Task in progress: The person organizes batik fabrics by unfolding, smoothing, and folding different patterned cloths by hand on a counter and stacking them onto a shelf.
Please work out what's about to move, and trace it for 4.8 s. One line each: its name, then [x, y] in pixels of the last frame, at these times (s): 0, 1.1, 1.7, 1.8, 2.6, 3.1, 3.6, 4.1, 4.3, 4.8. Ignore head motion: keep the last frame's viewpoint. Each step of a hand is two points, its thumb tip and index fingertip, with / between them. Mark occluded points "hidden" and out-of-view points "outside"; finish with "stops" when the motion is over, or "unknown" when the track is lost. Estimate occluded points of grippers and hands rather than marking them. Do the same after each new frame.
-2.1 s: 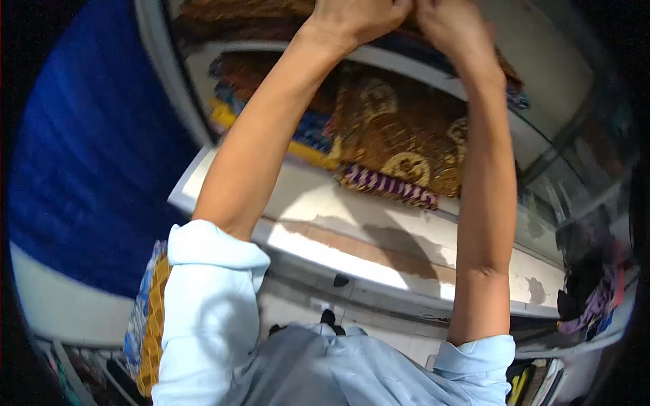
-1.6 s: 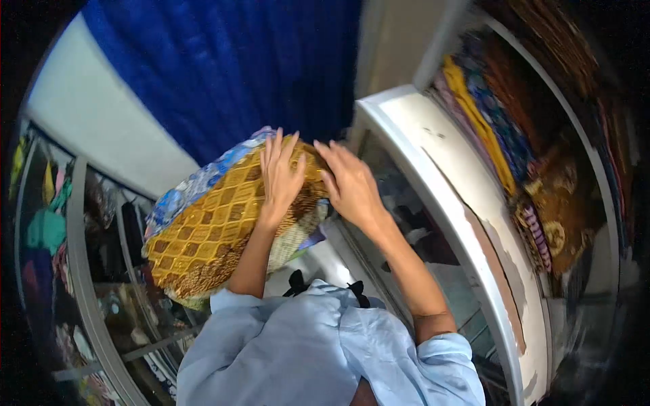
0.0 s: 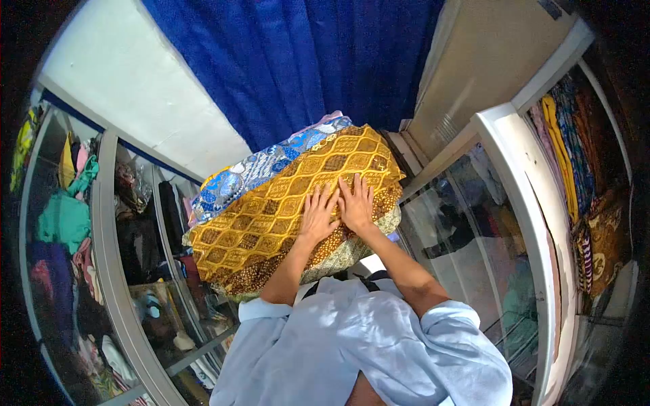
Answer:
yellow diamond-patterned batik cloth: [289, 198] [308, 190] [308, 191] [309, 192] [303, 195] [305, 195] [292, 201] [292, 204] [294, 201] [302, 187]
left hand: [340, 222]/[335, 189] [350, 217]/[352, 177] [350, 218]/[352, 179] [350, 218]/[352, 179] [301, 170]/[316, 165] [308, 177]/[306, 177] [293, 203]/[303, 195] [275, 198]/[282, 199] [293, 185]/[286, 192] [263, 185]/[263, 181]
right hand: [340, 199]/[343, 177] [397, 131]/[389, 126] [419, 127]/[414, 128] [418, 128]/[412, 130] [359, 198]/[354, 179] [349, 149]/[343, 131] [336, 188]/[324, 173] [339, 160]/[336, 147] [365, 145]/[372, 129] [373, 153]/[376, 144]

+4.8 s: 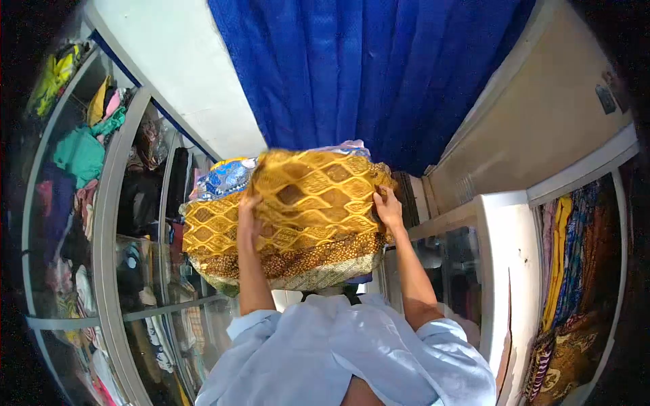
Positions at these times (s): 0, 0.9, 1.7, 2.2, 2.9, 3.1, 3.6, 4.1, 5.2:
yellow diamond-patterned batik cloth: [295, 206] [281, 214] [279, 215] [281, 210] [285, 209] [280, 208] [296, 216] [453, 294] [510, 329]
left hand: [258, 193]/[261, 188] [261, 189]/[252, 189] [255, 185]/[258, 185] [251, 185]/[244, 184] [323, 215]/[308, 193] [343, 249]/[339, 224] [293, 230]/[305, 228] [336, 141]/[359, 137] [533, 285]/[533, 278]
right hand: [374, 195]/[382, 187] [343, 181]/[341, 172] [288, 223]/[287, 196] [289, 223]/[287, 198] [354, 194]/[368, 189] [344, 186]/[356, 178] [362, 206]/[379, 198] [526, 405]/outside [515, 323]/[529, 322]

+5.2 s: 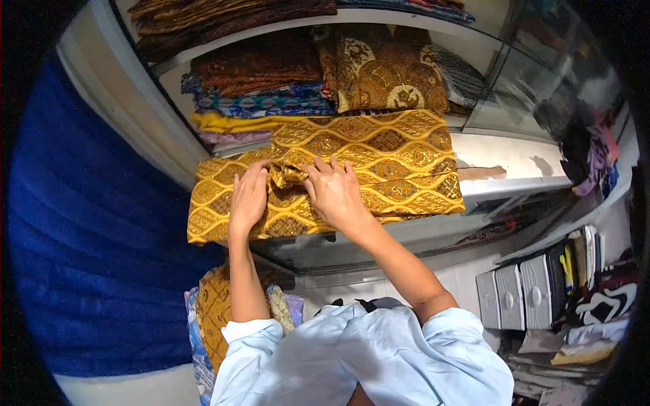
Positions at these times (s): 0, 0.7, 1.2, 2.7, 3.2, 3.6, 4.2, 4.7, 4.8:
yellow diamond-patterned batik cloth: [330, 175] [363, 173] [382, 181] [391, 175] [396, 176] [375, 186] stops
left hand: [261, 171]/[265, 163] [383, 173]/[371, 147] [464, 177]/[462, 147] [467, 176]/[467, 146] [468, 179]/[465, 148] [465, 178]/[460, 148] [286, 182]/[263, 159] [301, 183]/[284, 157] [343, 192]/[331, 160]
right hand: [305, 185]/[309, 163] [474, 108]/[446, 101] [490, 145]/[495, 129] [526, 127]/[530, 130] [489, 153]/[489, 139] [470, 155]/[474, 136] [438, 153]/[444, 130] [458, 160]/[468, 145] [475, 158]/[485, 145]

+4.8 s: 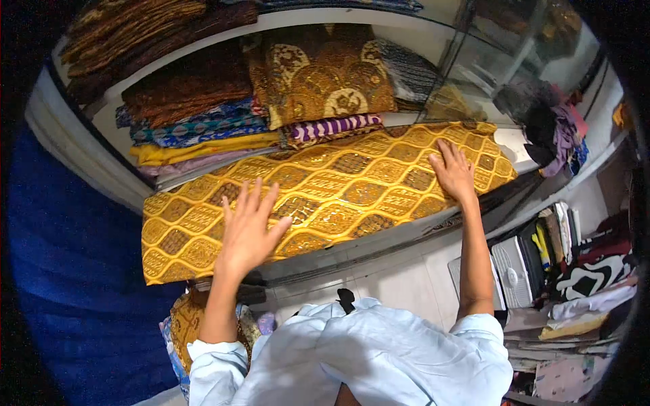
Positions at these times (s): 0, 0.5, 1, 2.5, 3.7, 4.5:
yellow diamond-patterned batik cloth: [325, 196] [325, 196] [336, 194] [370, 166] [275, 201] [269, 202]
left hand: [285, 217]/[269, 183] [361, 207]/[347, 169] [358, 207]/[348, 167] [414, 198]/[400, 165] [244, 197]/[221, 174] [192, 209]/[172, 201]
right hand: [430, 157]/[441, 141] [462, 161]/[473, 151] [488, 159]/[507, 160] [476, 5]/[435, 2] [336, 197]/[343, 162] [257, 220]/[259, 180]

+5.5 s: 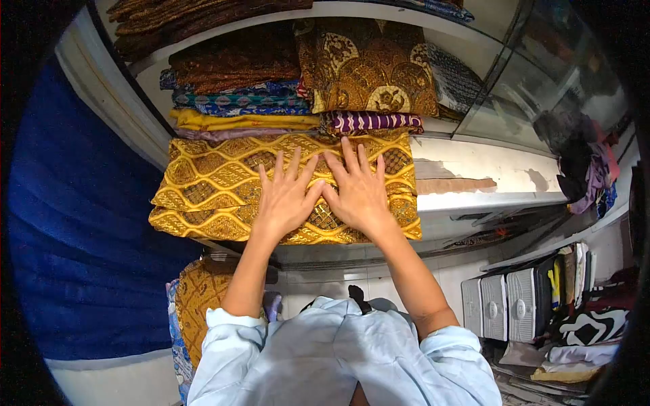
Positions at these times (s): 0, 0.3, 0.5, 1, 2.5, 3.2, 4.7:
yellow diamond-patterned batik cloth: [289, 188] [289, 188] [291, 188] [295, 188] [289, 181] [268, 187] [265, 188]
left hand: [322, 183]/[312, 154] [321, 185]/[308, 155] [347, 195]/[338, 158] [398, 208]/[397, 169] [346, 210]/[335, 169] [343, 226]/[326, 188] [257, 179]/[242, 152]
right hand: [319, 185]/[334, 148] [370, 168]/[393, 145] [417, 145]/[425, 146] [411, 152]/[432, 135] [303, 112]/[328, 97] [233, 135]/[251, 120] [269, 183]/[283, 149]

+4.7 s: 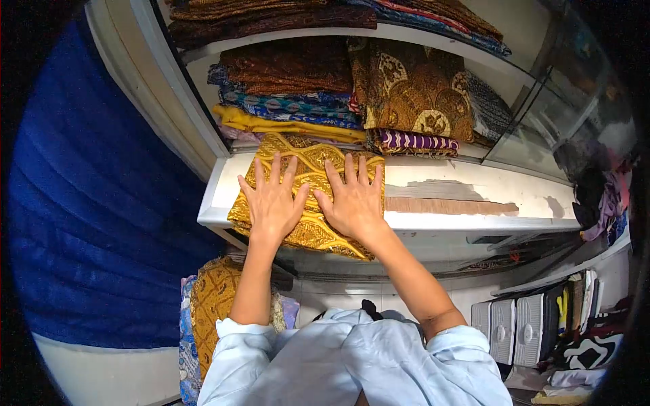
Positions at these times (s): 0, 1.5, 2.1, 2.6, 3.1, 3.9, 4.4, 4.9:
yellow diamond-patterned batik cloth: [308, 195] [345, 75] outside outside hidden hidden hidden hidden
left hand: [304, 185]/[291, 157] [235, 40]/[265, 16] outside outside [390, 2]/outside [249, 334]/[227, 336] [243, 333]/[219, 326] [234, 327]/[221, 316]
right hand: [317, 191]/[332, 159] [451, 73]/[453, 48] outside outside [403, 5]/outside [265, 322]/[247, 313] [251, 334]/[234, 323] [238, 302]/[241, 295]

